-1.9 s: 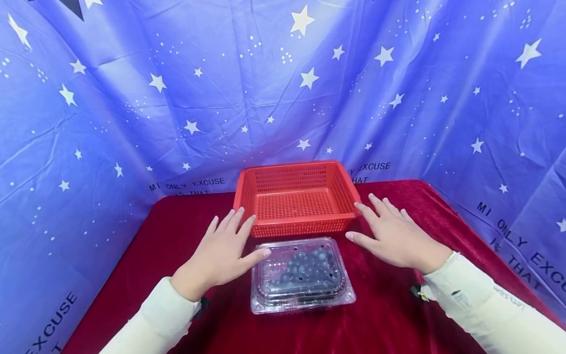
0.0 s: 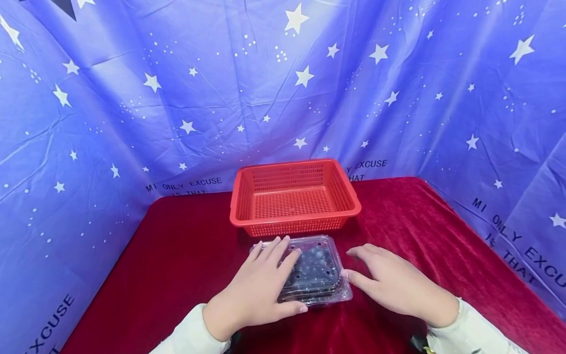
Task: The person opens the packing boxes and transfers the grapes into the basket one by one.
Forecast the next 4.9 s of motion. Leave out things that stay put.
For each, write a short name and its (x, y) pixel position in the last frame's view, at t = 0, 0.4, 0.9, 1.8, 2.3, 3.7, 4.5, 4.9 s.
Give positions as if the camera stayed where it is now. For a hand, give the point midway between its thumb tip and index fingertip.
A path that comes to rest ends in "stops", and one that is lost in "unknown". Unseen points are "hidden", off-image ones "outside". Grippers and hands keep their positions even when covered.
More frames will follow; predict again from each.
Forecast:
left hand: (310, 279) (309, 282) (320, 285) (355, 296) (349, 295) (350, 294) (351, 292) (349, 289)
right hand: (352, 265) (352, 274) (355, 284) (359, 291) (356, 295) (356, 299) stops

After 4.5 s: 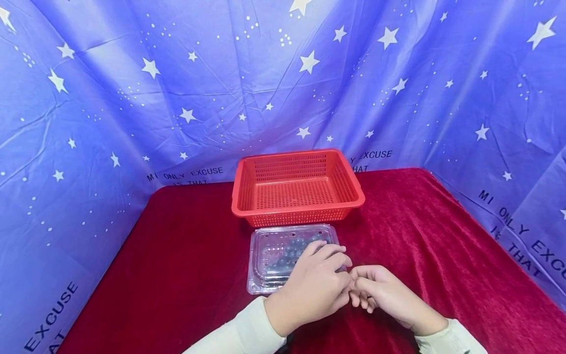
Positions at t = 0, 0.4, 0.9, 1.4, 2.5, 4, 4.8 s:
left hand: (354, 285) (353, 282) (346, 282) (335, 282) (310, 285) (270, 288) (252, 294)

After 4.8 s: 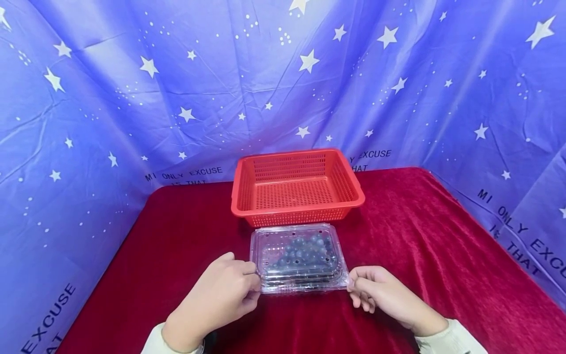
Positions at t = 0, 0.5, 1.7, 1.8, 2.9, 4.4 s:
left hand: (253, 294) (254, 295) (257, 292) (258, 291) (262, 286) (255, 261)
right hand: (359, 292) (360, 290) (360, 290) (360, 290) (361, 291) (367, 280)

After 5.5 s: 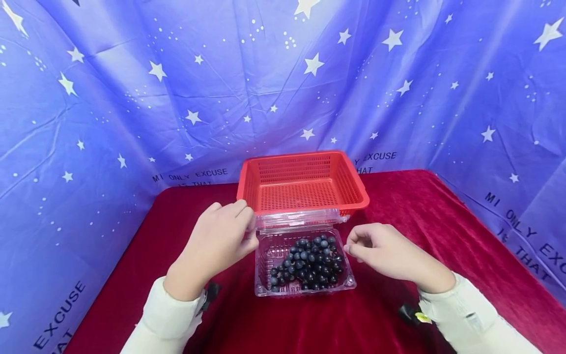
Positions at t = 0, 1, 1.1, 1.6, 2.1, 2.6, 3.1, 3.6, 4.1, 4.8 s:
left hand: (253, 229) (253, 202) stops
right hand: (356, 251) (342, 251) (341, 253) (340, 255) (339, 256) (340, 257) (342, 258) (342, 256) stops

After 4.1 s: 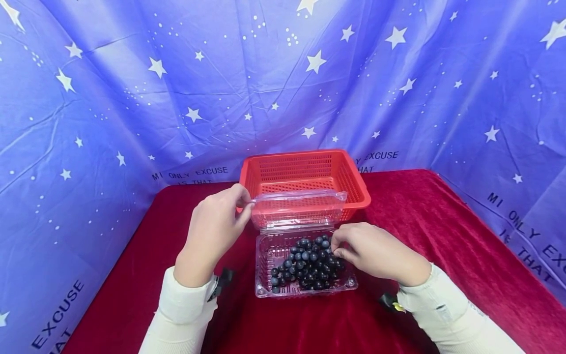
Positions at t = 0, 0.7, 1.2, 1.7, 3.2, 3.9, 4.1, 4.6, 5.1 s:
small bunch of glossy black grapes: (322, 274) (325, 272) (327, 269) (329, 263) (336, 247) (344, 237) (348, 234) (356, 226) (365, 218)
right hand: (343, 255) (345, 253) (345, 250) (346, 246) (356, 232) (365, 223) (370, 221) (380, 213) (392, 204)

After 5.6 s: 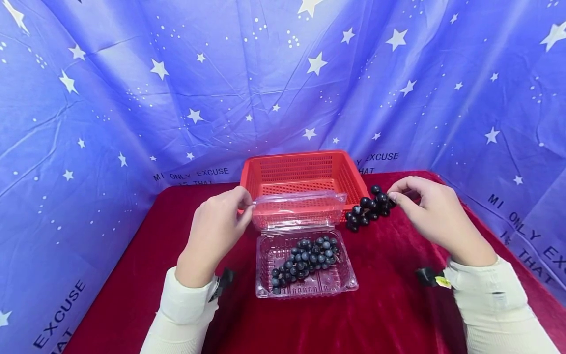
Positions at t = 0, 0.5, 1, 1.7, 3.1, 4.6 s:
small bunch of glossy black grapes: (370, 209) (369, 201) (367, 196) (363, 193) (349, 195) (323, 203)
right hand: (398, 195) (401, 189) (397, 185) (394, 186) (377, 195) (368, 202)

